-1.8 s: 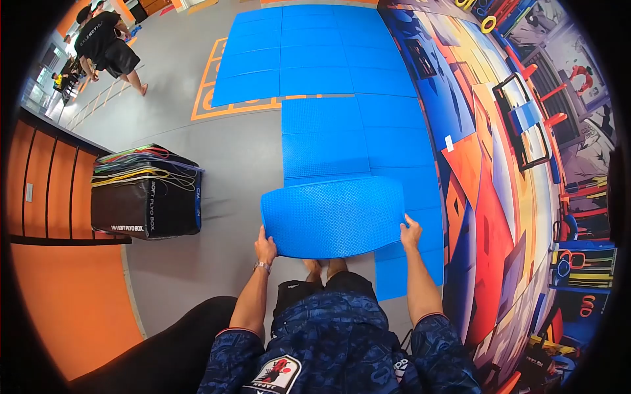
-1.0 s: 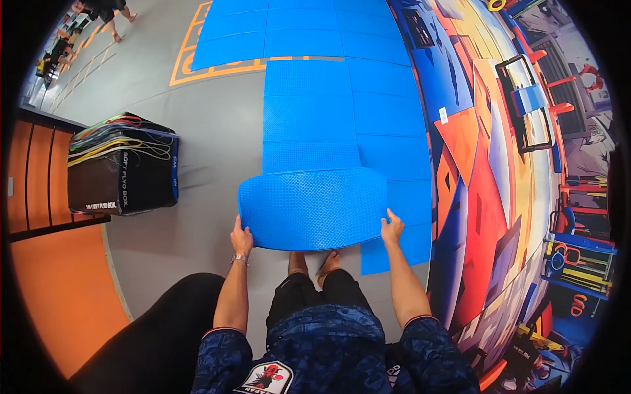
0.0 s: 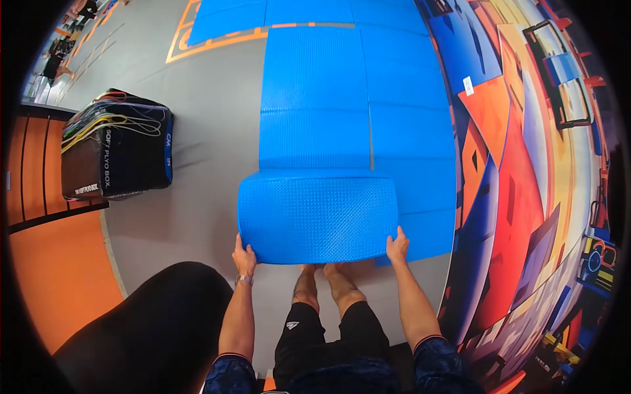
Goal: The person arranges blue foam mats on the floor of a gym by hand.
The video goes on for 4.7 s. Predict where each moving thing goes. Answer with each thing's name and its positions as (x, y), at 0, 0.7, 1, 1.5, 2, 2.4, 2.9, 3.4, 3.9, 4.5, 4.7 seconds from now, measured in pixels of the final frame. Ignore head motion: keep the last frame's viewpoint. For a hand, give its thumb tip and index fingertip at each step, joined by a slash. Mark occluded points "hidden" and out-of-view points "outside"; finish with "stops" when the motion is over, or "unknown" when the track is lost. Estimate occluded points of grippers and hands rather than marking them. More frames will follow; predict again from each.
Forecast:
blue folding foam mat: (317, 160) (315, 173) (317, 172) (318, 160) (318, 146) (317, 141) (316, 139) stops
left hand: (248, 246)/(239, 233) (256, 270)/(247, 257) (266, 276)/(259, 263) (272, 271)/(266, 264) (278, 270)/(272, 265) (281, 265)/(276, 261) (279, 263)/(274, 261) (271, 282)/(270, 278) (271, 325)/(269, 311) (310, 354)/(300, 337) (322, 366)/(309, 349)
right hand: (388, 237)/(399, 227) (380, 264)/(389, 254) (379, 264)/(386, 254) (378, 256)/(384, 247) (369, 265)/(372, 258) (368, 264)/(370, 257) (372, 259)/(374, 251) (401, 283)/(406, 272) (391, 329)/(401, 313) (414, 335)/(428, 315) (416, 343)/(430, 324)

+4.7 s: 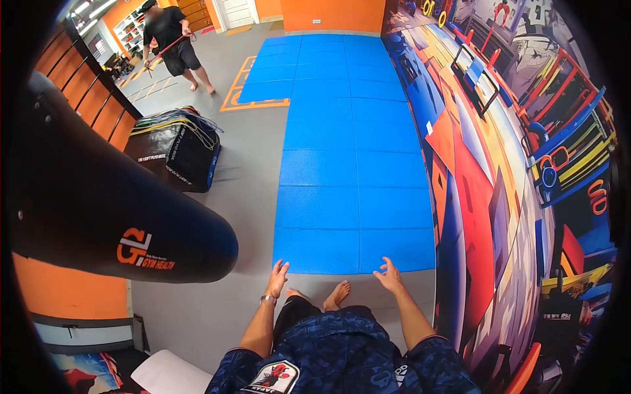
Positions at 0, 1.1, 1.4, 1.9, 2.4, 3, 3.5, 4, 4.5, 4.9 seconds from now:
left hand: (287, 263)/(282, 260) (289, 318)/(281, 308) (319, 322)/(308, 311) (308, 342)/(294, 334) (284, 332)/(272, 322) (274, 320)/(264, 311) (274, 295)/(262, 286) (273, 281)/(260, 273) (263, 262)/(250, 252) (271, 263)/(258, 248)
right hand: (374, 273)/(385, 257) (368, 328)/(381, 312) (384, 332)/(396, 317) (393, 336)/(404, 321) (369, 334)/(381, 320) (355, 323)/(369, 308) (362, 283)/(373, 274) (354, 277)/(365, 270) (338, 277)/(353, 266) (350, 272)/(358, 264)

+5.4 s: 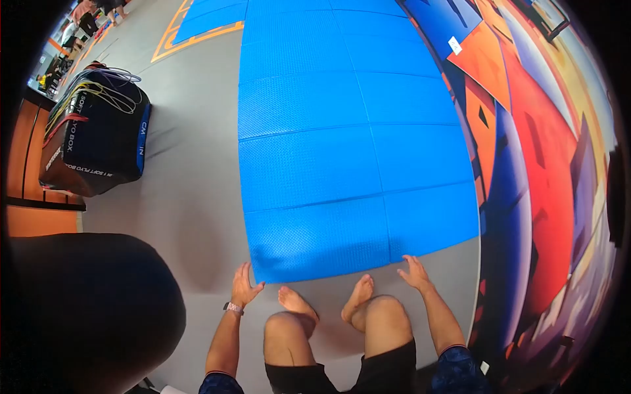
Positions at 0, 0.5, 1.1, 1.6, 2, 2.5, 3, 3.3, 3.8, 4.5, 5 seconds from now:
blue folding foam mat: (306, 110) (306, 110) (302, 115) (305, 135) (307, 128) (306, 138) (307, 146) (306, 141) (304, 141) (305, 140) (307, 154)
left hand: (263, 284)/(249, 263) (266, 249)/(250, 243) (250, 254)/(248, 244) (249, 248)/(242, 241) (247, 246)/(242, 238) (243, 252)/(239, 246) (241, 236)/(234, 226) (242, 216)/(224, 199) (236, 213)/(226, 206) (247, 212)/(231, 201) (251, 221)/(240, 213)
right hand: (399, 273)/(405, 257) (377, 241)/(392, 230) (385, 235)/(386, 224) (392, 222)/(396, 209) (399, 209)/(402, 200) (396, 224)/(403, 212) (400, 211)/(410, 185) (399, 190)/(407, 174) (401, 183)/(405, 173) (387, 196)/(397, 183) (385, 202)/(393, 193)

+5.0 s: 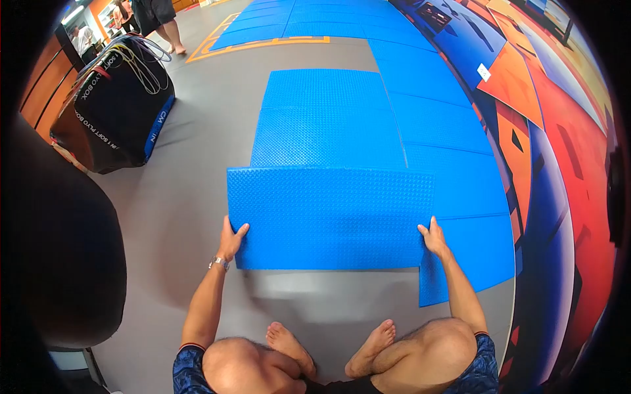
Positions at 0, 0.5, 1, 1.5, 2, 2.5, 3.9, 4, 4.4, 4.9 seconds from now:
blue folding foam mat: (329, 172) (328, 183) (327, 187) (328, 192) (327, 193) (326, 200) (329, 196) (329, 199) (324, 237) (327, 233)
left hand: (248, 225)/(237, 215) (252, 249)/(241, 237) (244, 251)/(240, 243) (240, 257)/(243, 244) (235, 256)/(235, 235) (232, 250)/(229, 231) (239, 217)/(232, 213) (238, 218)/(234, 213) (246, 248)/(236, 243) (244, 240)/(235, 231)
right hand: (419, 226)/(428, 217) (410, 246)/(419, 234) (413, 254)/(416, 243) (420, 256)/(418, 239) (423, 252)/(422, 233) (424, 241)/(428, 225) (425, 220)/(436, 206) (424, 218)/(435, 207) (410, 243)/(417, 236) (409, 245)/(413, 237)

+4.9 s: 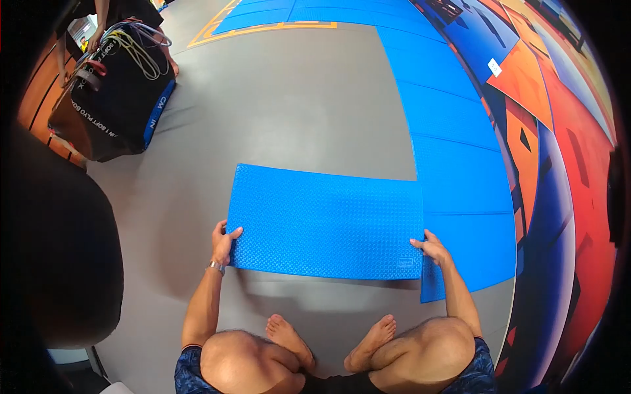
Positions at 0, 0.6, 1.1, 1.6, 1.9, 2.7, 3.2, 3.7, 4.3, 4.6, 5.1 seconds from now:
blue folding foam mat: (326, 225) (380, 197) (514, 284) outside hidden hidden outside outside outside stops
left hand: (241, 230)/(232, 221) (233, 208)/(220, 183) outside/(282, 248) unknown
right hand: (410, 241)/(414, 232) (506, 224)/(513, 209) unknown

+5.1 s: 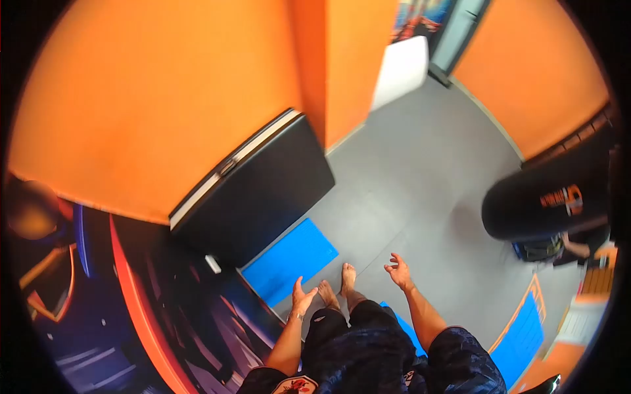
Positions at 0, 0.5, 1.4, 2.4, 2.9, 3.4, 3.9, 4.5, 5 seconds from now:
left hand: (316, 288)/(300, 277) (379, 284)/(376, 262) (491, 312)/(495, 300) (533, 314)/(534, 306) (544, 317)/(546, 311) (551, 314)/(552, 308) (556, 314)/(557, 309) (558, 314)/(558, 310) (547, 304)/(548, 300)
right hand: (385, 266)/(392, 253) (422, 316)/(433, 311) (464, 363)/(465, 368) (494, 360)/(490, 366) (508, 362)/(506, 367) (521, 356)/(517, 361) (537, 345)/(533, 350) (540, 341)/(536, 346) (528, 335)/(525, 339)

